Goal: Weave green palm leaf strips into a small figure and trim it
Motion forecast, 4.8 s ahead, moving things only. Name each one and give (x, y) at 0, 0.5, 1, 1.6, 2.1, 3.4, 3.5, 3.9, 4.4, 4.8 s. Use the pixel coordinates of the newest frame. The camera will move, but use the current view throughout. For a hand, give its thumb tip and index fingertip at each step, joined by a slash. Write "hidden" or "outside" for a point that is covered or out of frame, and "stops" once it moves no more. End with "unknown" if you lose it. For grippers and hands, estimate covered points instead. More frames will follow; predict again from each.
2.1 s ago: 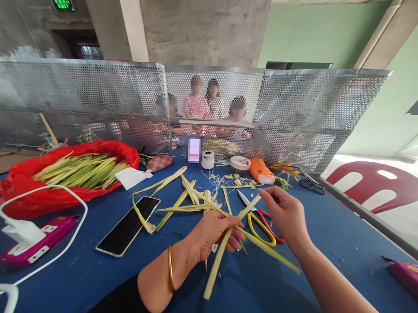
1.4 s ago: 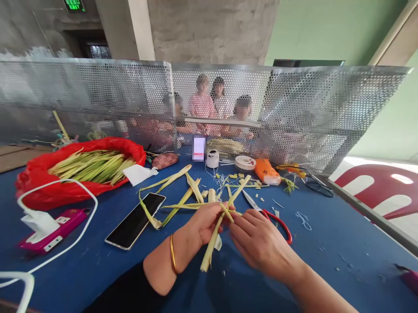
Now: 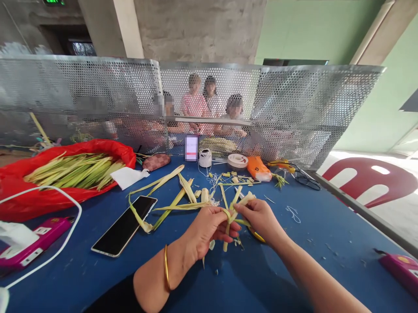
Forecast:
woven palm leaf strip figure: (232, 215) (223, 213) (232, 214) (232, 215) (235, 215) (229, 207) (229, 207) (236, 216) (246, 240) (247, 238)
left hand: (232, 209)/(233, 217) (225, 210)/(226, 213) (242, 218)/(239, 227) (229, 209)/(232, 210) (242, 221)/(235, 216) (232, 208)/(233, 202) (232, 210)/(234, 205) (236, 218)/(239, 223) (248, 245)/(250, 251) (254, 248)/(252, 247)
right hand: (232, 204)/(241, 215) (242, 213)/(231, 212) (234, 208)/(235, 219) (236, 204)/(246, 218) (235, 204)/(245, 219) (239, 209)/(241, 218) (238, 209)/(240, 217) (238, 204)/(236, 208) (235, 210)/(241, 217) (245, 191)/(248, 199)

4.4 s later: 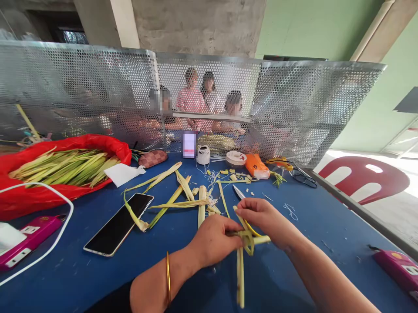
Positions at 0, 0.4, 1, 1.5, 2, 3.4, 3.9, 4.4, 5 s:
woven palm leaf strip figure: (246, 238) (246, 236) (240, 235) (231, 216) (231, 214) (222, 200) (220, 201) (229, 212) (232, 220)
left hand: (247, 243)/(249, 249) (253, 247)/(251, 246) (256, 238)/(256, 242) (240, 216)/(239, 219) (236, 210)/(232, 216) (230, 201)/(225, 200) (226, 201)/(223, 200) (238, 209)/(237, 216) (243, 221)/(242, 231)
right hand: (235, 208)/(240, 216) (245, 189)/(248, 197) (235, 200)/(236, 204) (236, 198)/(242, 211) (243, 189)/(243, 198) (232, 205)/(231, 208) (230, 214)/(233, 229) (233, 199)/(235, 207) (233, 204)/(232, 213)

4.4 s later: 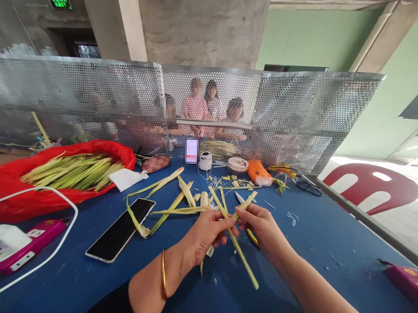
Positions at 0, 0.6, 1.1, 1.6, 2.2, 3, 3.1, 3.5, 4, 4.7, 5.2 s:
woven palm leaf strip figure: (231, 220) (234, 228) (239, 242) (230, 219) (235, 234) (229, 209) (229, 210) (229, 210) (226, 211) (223, 212) (235, 226)
left hand: (239, 218)/(239, 225) (245, 229)/(244, 240) (250, 246)/(245, 256) (232, 207)/(242, 221) (245, 230)/(246, 235) (236, 212)/(235, 208) (236, 212)/(235, 206) (236, 212)/(235, 202) (229, 208)/(230, 202) (227, 209)/(229, 209) (245, 223)/(238, 232)
right hand: (235, 207)/(237, 215) (234, 212)/(234, 222) (231, 215)/(235, 226) (255, 194)/(254, 200) (235, 210)/(241, 221) (221, 219)/(218, 221) (221, 219)/(218, 227) (222, 226)/(223, 238) (220, 226)/(223, 240) (242, 213)/(237, 224) (238, 207)/(238, 213)

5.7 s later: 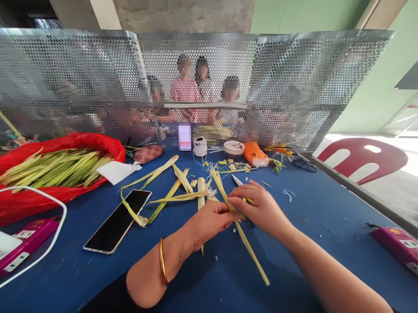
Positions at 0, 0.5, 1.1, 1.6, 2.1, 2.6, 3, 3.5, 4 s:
woven palm leaf strip figure: (233, 211) (233, 215) (225, 197) (223, 197) (232, 207) (233, 209) (226, 197) (227, 198) (232, 211)
left hand: (247, 214)/(237, 225) (246, 223)/(231, 232) (234, 195)/(232, 198) (228, 194)/(228, 195) (239, 203)/(240, 209) (236, 204)/(240, 207) (224, 191)/(231, 192) (230, 193)/(232, 198) (239, 208)/(241, 213)
right hand: (233, 194)/(231, 197) (231, 201)/(234, 209) (233, 201)/(243, 214) (231, 204)/(238, 217) (230, 194)/(234, 203) (236, 187)/(235, 197) (230, 199)/(228, 206) (230, 194)/(232, 205) (231, 193)/(232, 202)

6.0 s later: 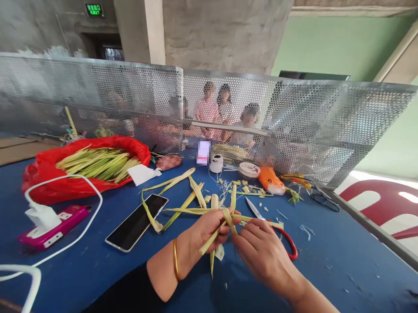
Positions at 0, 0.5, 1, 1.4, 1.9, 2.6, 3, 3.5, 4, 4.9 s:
woven palm leaf strip figure: (229, 217) (237, 225) (243, 223) (245, 218) (235, 213) (246, 221) (246, 220) (247, 220) (245, 220) (256, 242)
right hand: (237, 241)/(233, 246) (238, 246)/(229, 251) (251, 214)/(256, 226) (254, 213)/(258, 222) (244, 224)/(235, 215) (252, 216)/(258, 228) (255, 226)/(252, 218) (259, 215)/(253, 215) (254, 219)/(254, 229) (252, 220)/(255, 227)

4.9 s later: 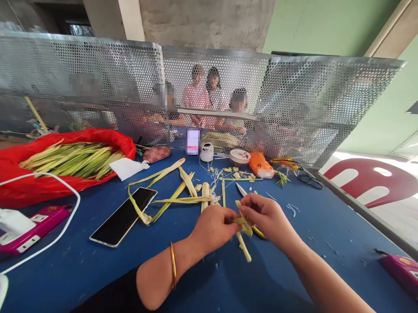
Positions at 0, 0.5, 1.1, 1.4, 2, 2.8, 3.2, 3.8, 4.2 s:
woven palm leaf strip figure: (243, 225) (242, 231) (235, 211) (239, 212) (239, 207) (237, 205) (234, 209) (237, 207) (235, 211)
left hand: (241, 227)/(243, 233) (251, 215)/(248, 236) (235, 202)/(242, 216) (240, 211)/(241, 216) (232, 200)/(239, 198) (232, 200)/(237, 203) (233, 201)/(236, 219) (242, 205)/(239, 221) (247, 219)/(239, 226)
right hand: (239, 205)/(242, 212) (242, 200)/(242, 206) (239, 200)/(242, 209) (244, 207)/(245, 212) (246, 195)/(247, 205) (245, 191)/(243, 202) (238, 202)/(242, 211) (241, 198)/(241, 209) (241, 196)/(238, 199)

